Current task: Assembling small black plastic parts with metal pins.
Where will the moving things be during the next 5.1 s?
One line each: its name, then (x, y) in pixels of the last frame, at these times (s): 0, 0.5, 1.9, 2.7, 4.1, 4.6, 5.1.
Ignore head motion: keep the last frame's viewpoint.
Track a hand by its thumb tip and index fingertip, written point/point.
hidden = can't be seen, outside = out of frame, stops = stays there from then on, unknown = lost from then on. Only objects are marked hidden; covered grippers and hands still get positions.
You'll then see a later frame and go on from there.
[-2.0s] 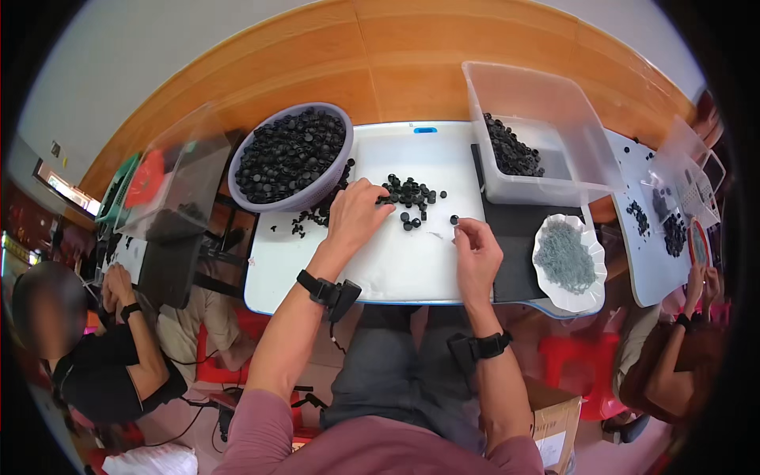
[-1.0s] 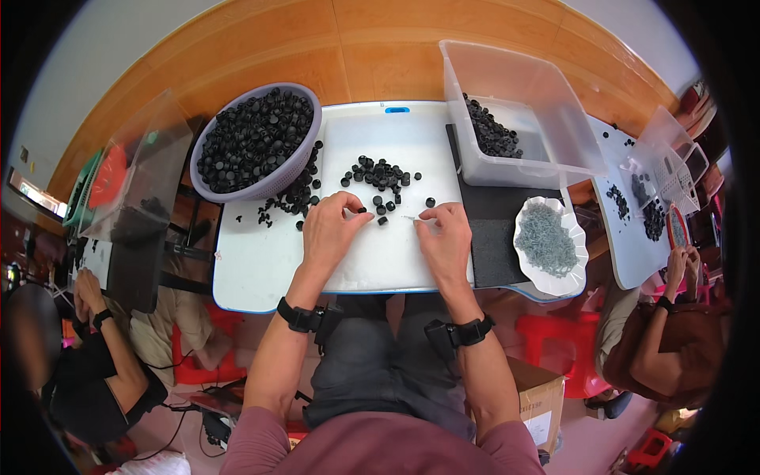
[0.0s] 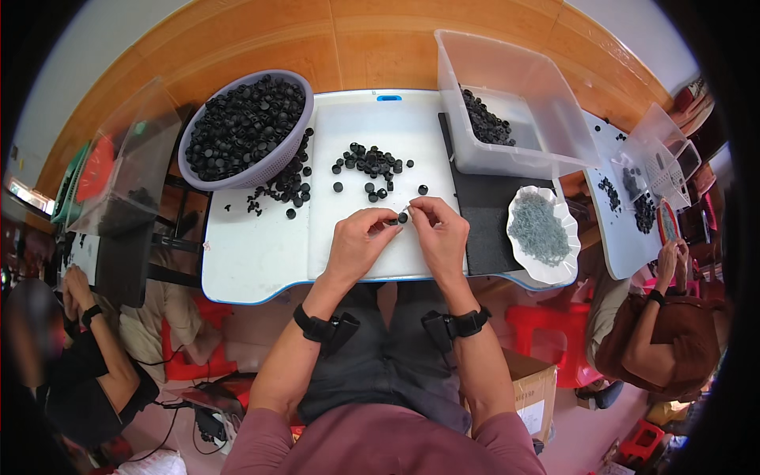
small black plastic insert: (391, 222) (388, 217) (382, 223) (401, 215) (410, 207) hidden hidden
thin metal pin: (407, 208) (397, 215) hidden (398, 221) (402, 210) hidden hidden
right hand: (414, 209)/(413, 204) (405, 217)/(403, 211) (396, 223)/(393, 216) (405, 219)/(404, 209) (414, 212)/(416, 203) (404, 218)/(405, 210) (402, 220)/(401, 212)

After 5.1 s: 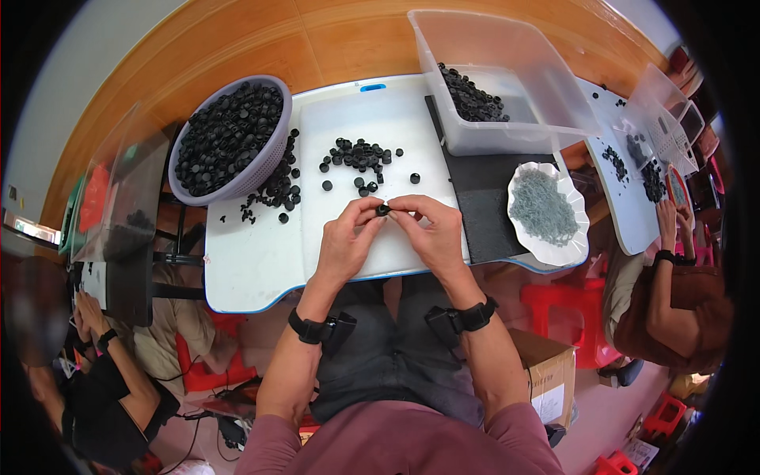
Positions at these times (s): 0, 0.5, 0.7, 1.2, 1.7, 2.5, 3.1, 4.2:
left hand: (379, 221)/(375, 203) (383, 220)/(378, 203) (383, 220)/(377, 204) (385, 222)/(379, 207) (385, 223)/(378, 209) (382, 223)/(378, 204) (384, 222)/(383, 207) (363, 206)/(359, 191)
right hand: (395, 212)/(393, 203) (395, 213)/(391, 206) (394, 212)/(391, 205) (396, 213)/(391, 205) (398, 216)/(390, 209) (393, 220)/(385, 211) (394, 215)/(390, 208) (411, 212)/(411, 208)

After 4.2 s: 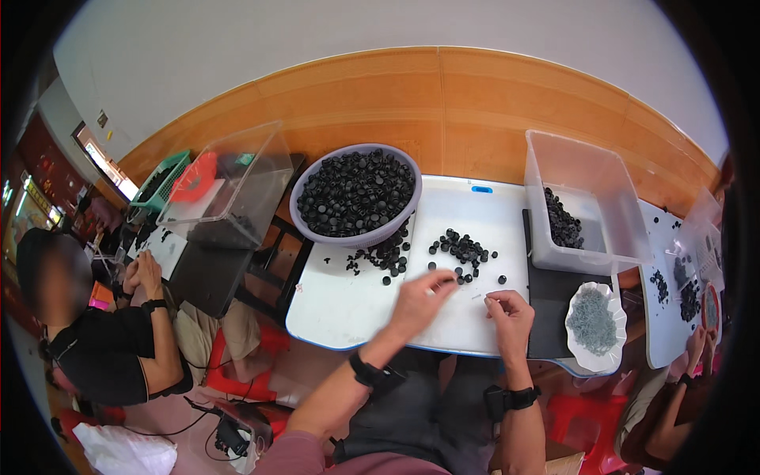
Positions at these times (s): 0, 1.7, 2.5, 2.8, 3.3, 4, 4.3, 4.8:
small black plastic insert: hidden (449, 270) (462, 295) (461, 296) (462, 295) (465, 291) (469, 297) (481, 288)
left hand: (454, 287)/(453, 274) (449, 274)/(447, 266) (460, 300)/(462, 291) (461, 300)/(465, 289) (462, 301)/(464, 289) (466, 298)/(467, 287) (465, 302)/(468, 290) (456, 284)/(451, 268)
right hand: (487, 302)/(488, 298) (481, 288)/(482, 285) (473, 297)/(474, 291) (471, 298)/(472, 292) (470, 298)/(471, 295) (474, 297)/(474, 290) (472, 299)/(472, 289) (482, 294)/(483, 284)

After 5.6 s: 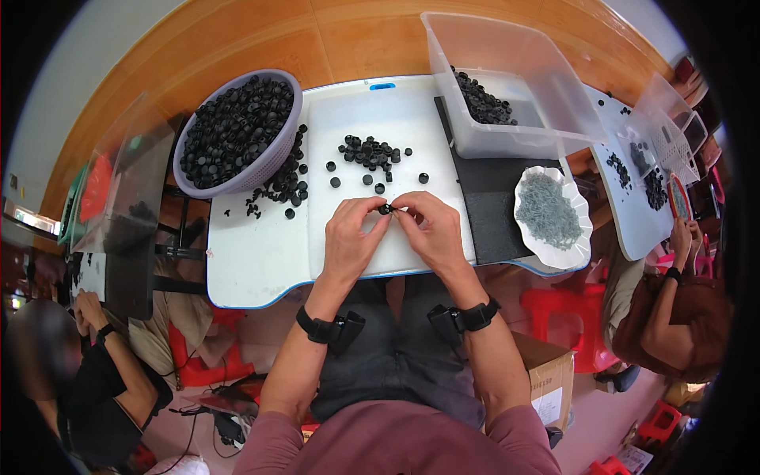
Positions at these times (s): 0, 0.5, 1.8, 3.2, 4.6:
left hand: (385, 218)/(381, 202) (389, 218)/(384, 203) (394, 220)/(385, 208) (391, 224)/(388, 208) (284, 158)/(279, 145)
right hand: (399, 212)/(397, 202) (398, 213)/(397, 204) (403, 212)/(398, 205) (397, 214)/(397, 209) (410, 211)/(410, 209)

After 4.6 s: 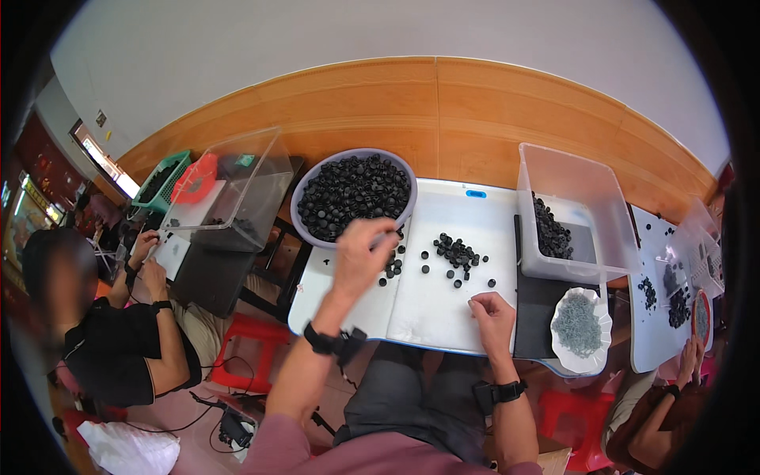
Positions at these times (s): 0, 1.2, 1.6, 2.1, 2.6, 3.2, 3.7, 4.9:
small black plastic insert: hidden (440, 269) (460, 297) (459, 297) (476, 296) (480, 293) hidden hidden
round black plastic cap: hidden hidden hidden hidden hidden hidden (475, 295) (483, 316)
left hand: (394, 239)/(392, 228) (441, 276)/(445, 265) (459, 300)/(461, 290) (456, 303)/(462, 289) (445, 289)/(449, 275) (442, 274)/(446, 260) (472, 303)/(476, 289) (481, 322)/(492, 303)
right hand: (472, 302)/(472, 301) (471, 301)/(472, 297) (466, 301)/(466, 288) (463, 304)/(465, 295) (477, 299)/(478, 291) (478, 296)/(481, 288) (479, 296)/(480, 291) (560, 341)/(562, 335)

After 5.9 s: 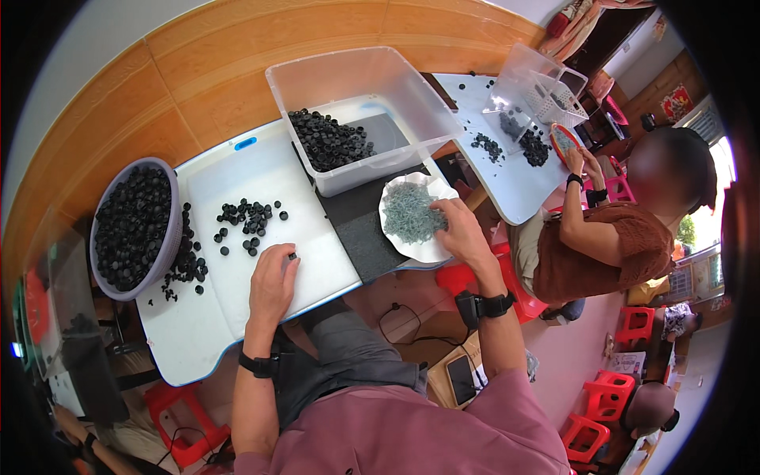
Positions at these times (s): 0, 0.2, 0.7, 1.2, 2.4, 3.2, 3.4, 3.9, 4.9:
round black plastic cap: (292, 255) (293, 256) (306, 259) (304, 252) (272, 256) (258, 254) (246, 252) (263, 254) (272, 256)
bunch of metal pins: hidden hidden (435, 220) (438, 214) (309, 232) (288, 227) stops
left hand: (294, 262)/(291, 250) (295, 262)/(292, 250) (306, 265)/(304, 250) (306, 258)/(300, 229) (278, 260)/(271, 252) (265, 258)/(256, 249) (253, 255)/(244, 248) (268, 257)/(258, 249) (275, 262)/(267, 252)
right hand: (441, 232)/(434, 206) (440, 231)/(434, 209) (439, 226)/(435, 215) (442, 219)/(440, 209) (322, 227)/(318, 219) (323, 229)/(318, 221) (308, 251)/(305, 247) (282, 253)/(281, 252) (278, 255)/(276, 249)

